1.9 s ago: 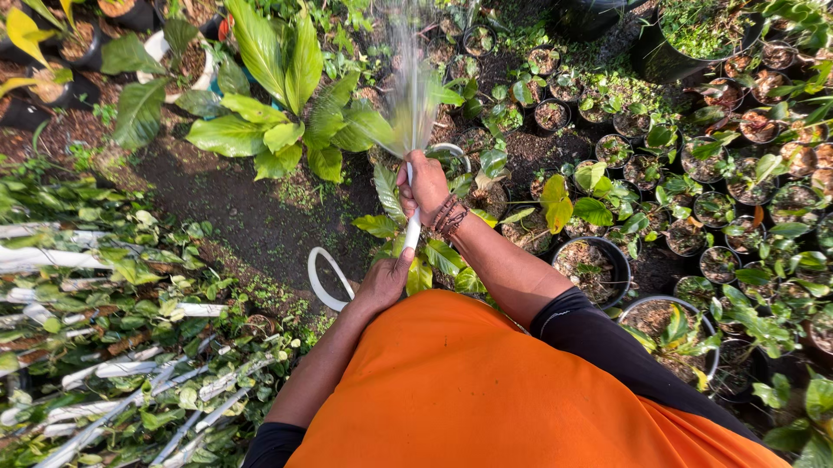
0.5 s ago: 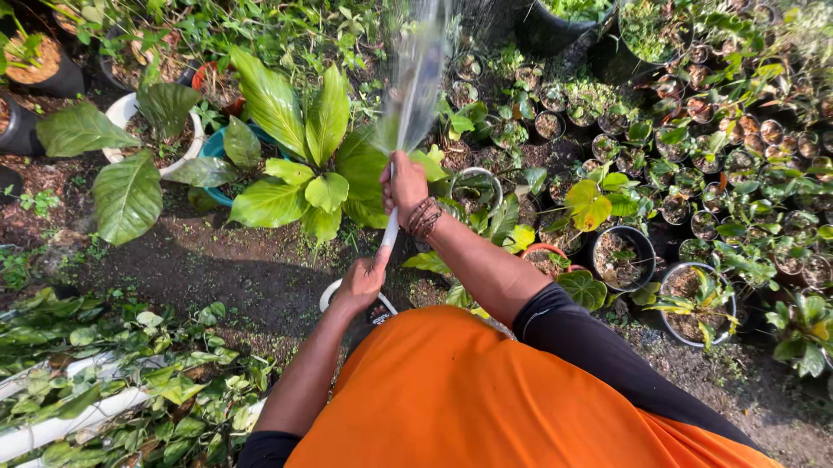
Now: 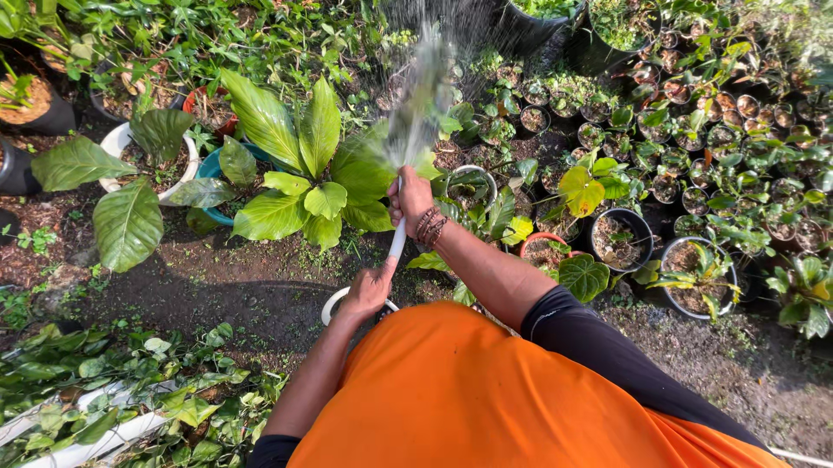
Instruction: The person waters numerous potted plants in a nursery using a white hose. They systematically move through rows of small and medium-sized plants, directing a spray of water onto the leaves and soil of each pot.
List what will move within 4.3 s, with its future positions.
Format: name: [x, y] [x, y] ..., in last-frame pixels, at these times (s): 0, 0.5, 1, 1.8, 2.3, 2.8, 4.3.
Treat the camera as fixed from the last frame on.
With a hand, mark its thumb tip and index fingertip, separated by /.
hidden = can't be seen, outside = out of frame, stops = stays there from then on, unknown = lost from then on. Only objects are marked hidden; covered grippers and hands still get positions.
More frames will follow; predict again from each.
white garden hose: [397, 242] [412, 255] [430, 259] [517, 279] [630, 306] [701, 329] [826, 339]
left hand: [392, 259]/[386, 289] [405, 272]/[391, 303] [423, 276]/[409, 304] [505, 293]/[481, 308] [614, 317]/[579, 334] [676, 338]/[631, 353] [790, 347]/[751, 363]
right hand: [402, 170]/[395, 192] [427, 185]/[416, 205] [447, 189]/[436, 211] [563, 219]/[545, 234] [689, 247]/[671, 260] [772, 278]/[752, 290] outside

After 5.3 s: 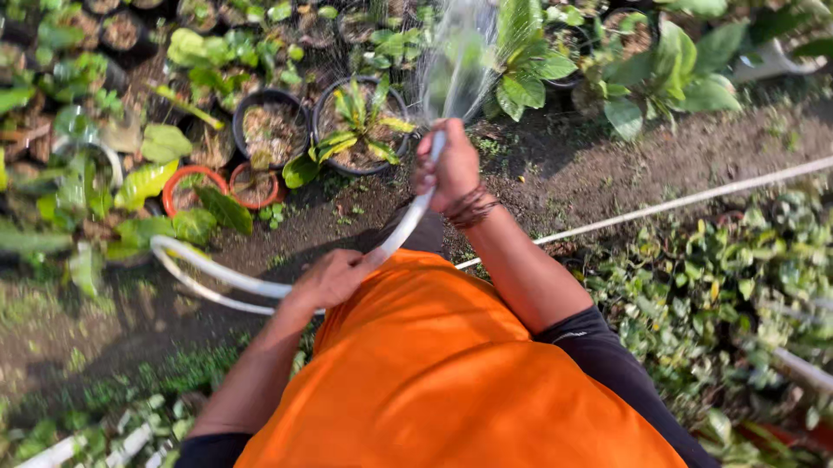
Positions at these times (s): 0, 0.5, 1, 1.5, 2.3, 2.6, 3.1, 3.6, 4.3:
white garden hose: [404, 230] [488, 184] [601, 116] [664, 119] [769, 102] [771, 109] [764, 117] [654, 140] [614, 212]
left hand: [377, 255]/[360, 274] [414, 205]/[393, 241] [540, 167]/[510, 202] [626, 173]/[618, 213] [734, 133]/[724, 171] [692, 118]/[676, 161] outside/[815, 46] [759, 58]/[734, 102] [705, 156]/[674, 191]
right hand: [447, 119]/[431, 142] [552, 38]/[539, 65] outside outside outside outside outside/[819, 47] [753, 66]/[729, 74] [705, 157]/[679, 163]

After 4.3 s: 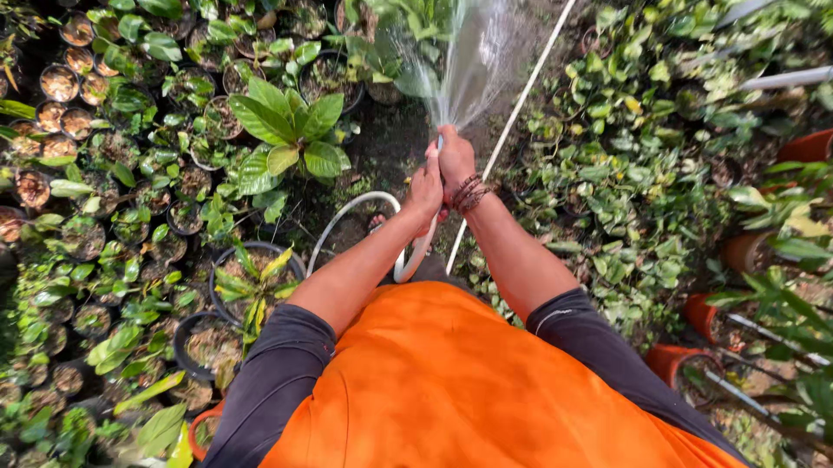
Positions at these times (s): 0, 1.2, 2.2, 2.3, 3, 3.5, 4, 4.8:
white garden hose: [423, 243] [376, 274] [363, 278] [361, 277] [363, 274] [367, 273] [364, 274] [358, 274]
left hand: [429, 152]/[446, 184] [378, 197]/[395, 234] [352, 200]/[381, 223] [348, 197]/[380, 219] [348, 196]/[381, 206] [350, 202]/[385, 214] [346, 202]/[381, 216] [336, 205]/[370, 220]
right hand: [445, 129]/[434, 150] [403, 164]/[387, 179] [372, 169]/[364, 193] [366, 168]/[359, 192] [361, 165]/[354, 188] [363, 177]/[356, 200] [356, 182]/[349, 204] [345, 182]/[340, 205]

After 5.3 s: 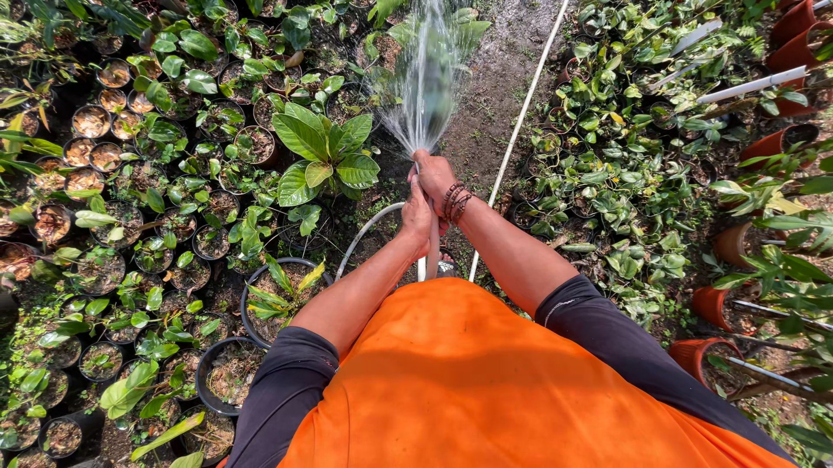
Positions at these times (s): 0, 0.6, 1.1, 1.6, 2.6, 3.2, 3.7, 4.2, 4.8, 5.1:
white garden hose: [433, 242] [433, 246] [436, 253] [443, 255] [455, 265] [471, 269] [508, 182] [478, 172] [491, 164] [490, 165]
left hand: [414, 177]/[440, 194] [412, 183]/[439, 208] [420, 191]/[443, 218] [428, 196]/[453, 223] [445, 204]/[466, 236] [462, 208]/[482, 237] [513, 140]/[518, 177] [494, 163]/[489, 189] [504, 159]/[499, 185] [501, 162]/[497, 187]
right hand: [416, 156]/[413, 178] [415, 162]/[411, 185] [420, 171]/[418, 192] [432, 177]/[428, 196] [451, 181]/[445, 203] [467, 187]/[462, 210] [516, 88]/[504, 112] [478, 119]/[476, 131] [487, 115]/[487, 126] [483, 117]/[484, 128]

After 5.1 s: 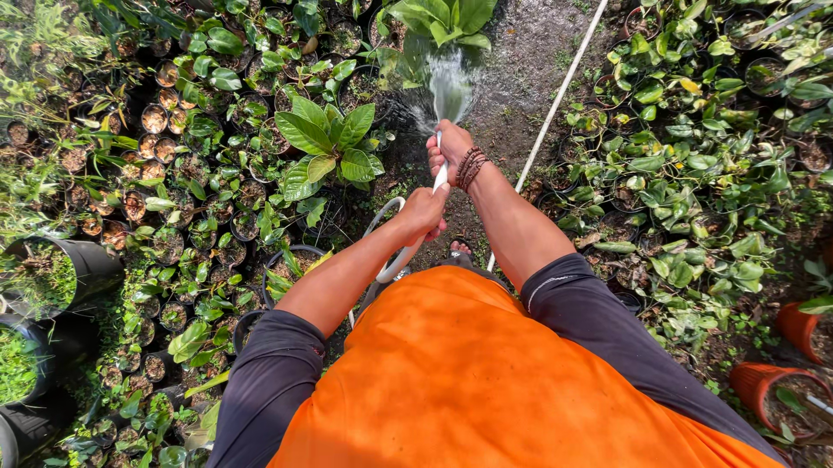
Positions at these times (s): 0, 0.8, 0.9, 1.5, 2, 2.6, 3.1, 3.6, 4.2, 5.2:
white garden hose: [437, 185] [421, 206] [423, 205] [427, 179] [453, 119] outside outside outside outside outside
left hand: [445, 184]/[442, 210] [430, 204]/[429, 231] [430, 205]/[429, 230] [434, 173]/[436, 201] [460, 117]/[458, 145] outside/[463, 20] outside outside outside outside
right hand: [436, 128]/[434, 143] [415, 156]/[413, 168] [415, 155]/[413, 168] [413, 115]/[412, 132] [460, 31]/[451, 57] outside outside outside outside outside

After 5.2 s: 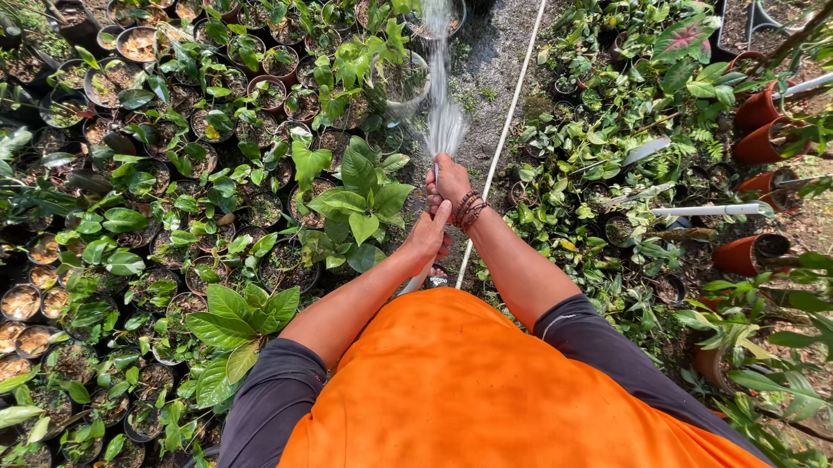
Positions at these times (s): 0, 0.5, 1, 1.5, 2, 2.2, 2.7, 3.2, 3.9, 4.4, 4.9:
left hand: [446, 202]/[445, 223] [449, 202]/[446, 223] [459, 201]/[456, 220] [461, 202]/[459, 220] [461, 202]/[460, 218] [460, 201]/[459, 218] [458, 199]/[461, 215] [455, 198]/[461, 216] [457, 200]/[464, 219] stops
right hand: [437, 157]/[432, 179] [443, 156]/[437, 177] [456, 157]/[449, 177] [461, 155]/[451, 176] [462, 153]/[452, 174] [459, 153]/[450, 175] [456, 150]/[448, 173] [453, 149]/[445, 171] [454, 150]/[447, 173] [455, 153]/[448, 174] [455, 157]/[449, 177]

